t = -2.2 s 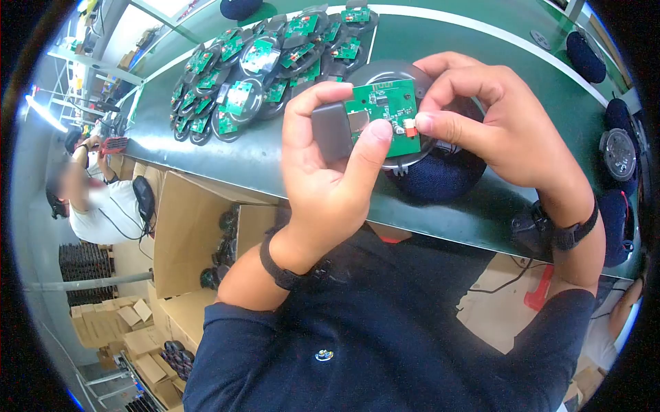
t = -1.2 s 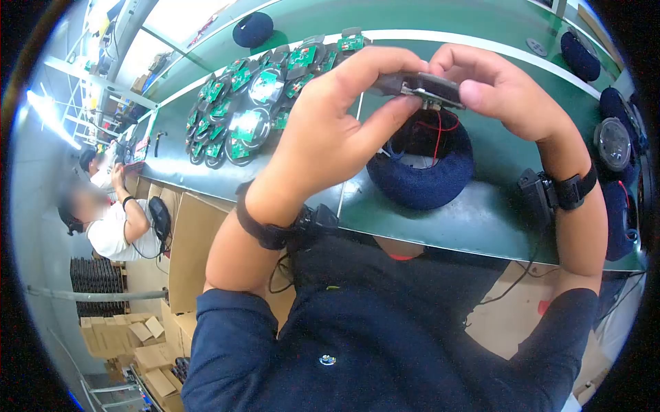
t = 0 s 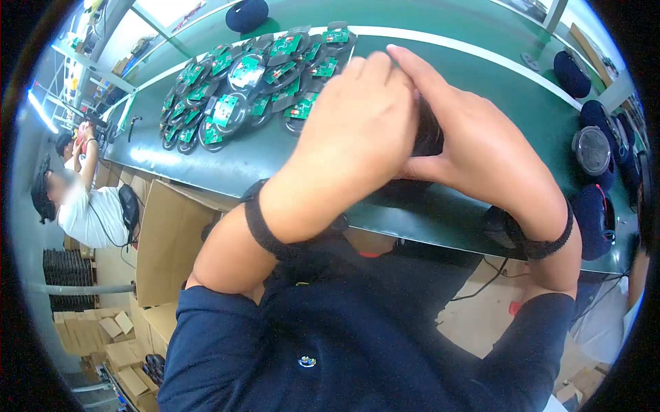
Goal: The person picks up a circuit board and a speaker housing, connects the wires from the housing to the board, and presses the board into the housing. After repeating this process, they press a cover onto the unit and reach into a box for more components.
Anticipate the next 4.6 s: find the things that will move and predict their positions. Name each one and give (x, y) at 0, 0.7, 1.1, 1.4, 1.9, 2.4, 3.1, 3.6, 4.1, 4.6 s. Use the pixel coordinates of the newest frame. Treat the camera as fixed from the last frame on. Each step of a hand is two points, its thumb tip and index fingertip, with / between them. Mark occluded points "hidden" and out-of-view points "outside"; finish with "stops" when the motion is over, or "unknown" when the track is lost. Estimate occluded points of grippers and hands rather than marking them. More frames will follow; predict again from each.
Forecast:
round gray cover with green circuit board: (425, 124) (453, 34) (497, 19) (490, 11) (485, 11) (485, 13) outside outside stops
navy fabric speaker housing: (415, 183) (444, 77) (483, 39) (481, 35) (477, 35) (477, 38) (463, 14) (474, 3) stops
round gray cover with green circuit board: hidden hidden hidden hidden hidden hidden hidden (255, 48) (368, 35) (364, 39)
navy fabric speaker housing: (246, 14) (246, 14) (246, 14) (246, 14) (246, 14) (246, 14) (246, 14) (246, 14) outside (280, 3)
left hand: (408, 105)/(404, 82) (422, 40)/(412, 33) (404, 17)/(401, 16) (402, 17)/(401, 15) (410, 15)/(407, 15) (406, 11)/(402, 12) (294, 31)/(284, 18) (261, 46)/(247, 23) (280, 4)/outside (276, 15)/(271, 4)
right hand: (409, 159)/(396, 51) (442, 68)/(469, 22) (488, 34)/(507, 29) (489, 33)/(510, 36) (489, 33)/(510, 36) (492, 35)/(510, 36) (473, 3)/(501, 6) (323, 57)/(325, 52) (370, 33)/(363, 29) (367, 38)/(358, 34)

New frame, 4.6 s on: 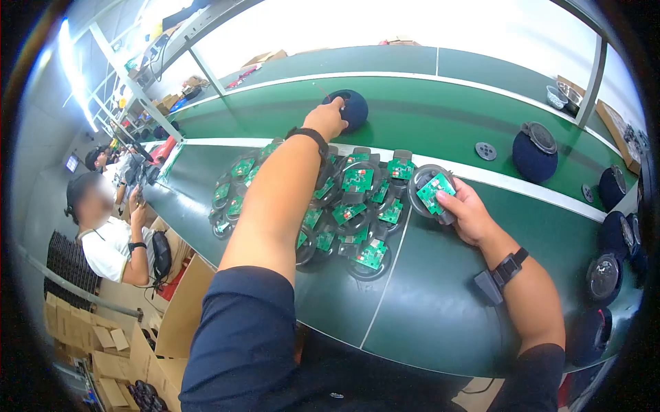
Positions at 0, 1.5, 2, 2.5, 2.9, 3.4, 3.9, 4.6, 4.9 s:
round gray cover with green circuit board: (433, 192) (439, 271) (432, 257) (413, 231) (394, 211) (408, 253) (418, 265) (419, 256) (425, 262)
navy fabric speaker housing: (348, 109) (431, 303) stops
left hand: (343, 124)/(338, 108) (419, 291)/(419, 251) (411, 250)/(421, 212) (388, 233)/(398, 198) (370, 218)/(376, 191) (395, 236)/(390, 205) (414, 259)/(407, 226) (410, 261)/(404, 228) (414, 268)/(407, 232)
right hand: (438, 195)/(428, 182) (453, 320)/(459, 276) (450, 318)/(458, 308) (437, 301)/(454, 295) (445, 281)/(443, 271) (448, 290)/(440, 283) (437, 300)/(439, 290) (435, 277)/(438, 271) (443, 282)/(441, 280)

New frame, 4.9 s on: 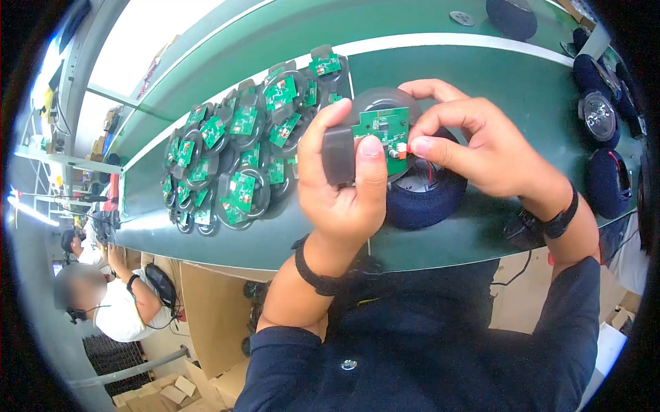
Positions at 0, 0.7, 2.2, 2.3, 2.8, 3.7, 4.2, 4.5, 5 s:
left hand: (372, 145)/(341, 105) (390, 153)/(341, 107) (378, 131)/(340, 91) (381, 133)/(342, 91) (379, 135)/(345, 96) (375, 132)/(341, 95) (384, 143)/(335, 99) (384, 149)/(335, 102) (391, 150)/(350, 100)
right hand: (421, 152)/(419, 150) (431, 154)/(430, 148) (422, 150)/(417, 144) (423, 151)/(419, 145) (421, 150)/(425, 146) (424, 157)/(421, 152) (432, 158)/(428, 147) (435, 150)/(431, 140) (432, 155)/(432, 147)

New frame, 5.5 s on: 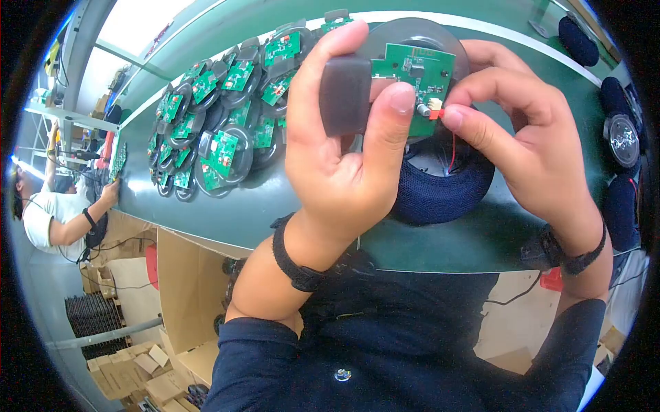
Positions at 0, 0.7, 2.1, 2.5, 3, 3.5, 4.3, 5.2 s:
round gray cover with green circuit board: (415, 82) (381, 80) (379, 84) (401, 85) (406, 85) (403, 84) (411, 91) (434, 118)
left hand: (411, 99)/(354, 29) (345, 67)/(309, 23) (374, 86)/(296, 28) (387, 85)/(307, 29) (412, 99)/(327, 32) (409, 85)/(322, 25) (412, 102)/(339, 35) (396, 128)/(339, 56)
right hand: (453, 122)/(456, 113) (456, 127)/(448, 120) (441, 131)/(445, 116) (448, 135)/(449, 117) (451, 128)/(452, 112) (452, 133)/(448, 113) (449, 134)/(444, 120) (454, 54)/(420, 59)

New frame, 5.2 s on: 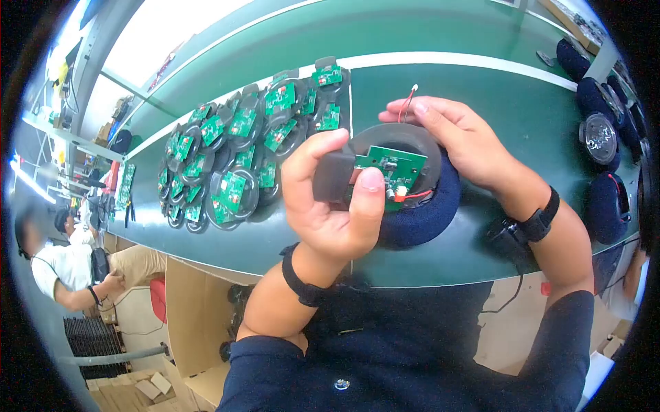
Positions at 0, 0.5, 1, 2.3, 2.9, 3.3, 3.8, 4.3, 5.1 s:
round gray cover with green circuit board: (393, 167) (365, 148) (357, 143) (382, 149) (384, 149) (375, 144) (381, 147) (383, 151) (375, 145)
left hand: (366, 176)/(325, 127) (343, 142)/(311, 110) (346, 139)/(300, 109) (377, 150)/(330, 111) (373, 148)/(325, 112) (361, 142)/(313, 107) (372, 150)/(326, 110) (380, 154)/(326, 112) (357, 139)/(321, 102)
right hand: (418, 103)/(393, 109) (431, 99)/(411, 98) (413, 170)/(404, 156) (412, 168)/(414, 164) (416, 171)/(422, 163) (411, 167)/(413, 158) (413, 164)/(420, 156) (412, 168)/(414, 164) (405, 167)/(405, 162)

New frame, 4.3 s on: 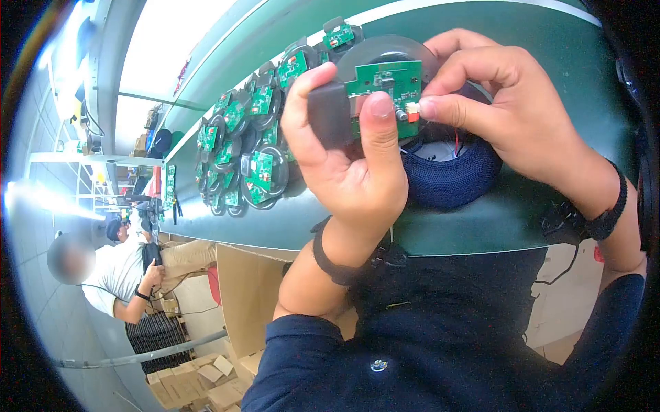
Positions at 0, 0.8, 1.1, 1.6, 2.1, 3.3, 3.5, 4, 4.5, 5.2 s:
round gray cover with green circuit board: (390, 95) (378, 90) (384, 89) (381, 84) (391, 80) (404, 76) (408, 78) (401, 81) (402, 78) (395, 74)
left hand: (383, 98)/(309, 65) (352, 86)/(306, 57) (369, 90)/(313, 59) (358, 86)/(302, 55) (362, 78)/(314, 48) (367, 89)/(329, 54) (369, 90)/(330, 54) (367, 92)/(328, 56) (366, 93)/(327, 56) (365, 99)/(309, 52)
right hand: (433, 112)/(437, 107) (421, 110)/(423, 105) (421, 109)/(424, 105) (423, 106)/(422, 105) (443, 88)/(448, 93) (474, 47)/(437, 36) (471, 51)/(437, 38) (458, 71)/(462, 74) (459, 73)/(463, 74) (447, 86)/(462, 82)

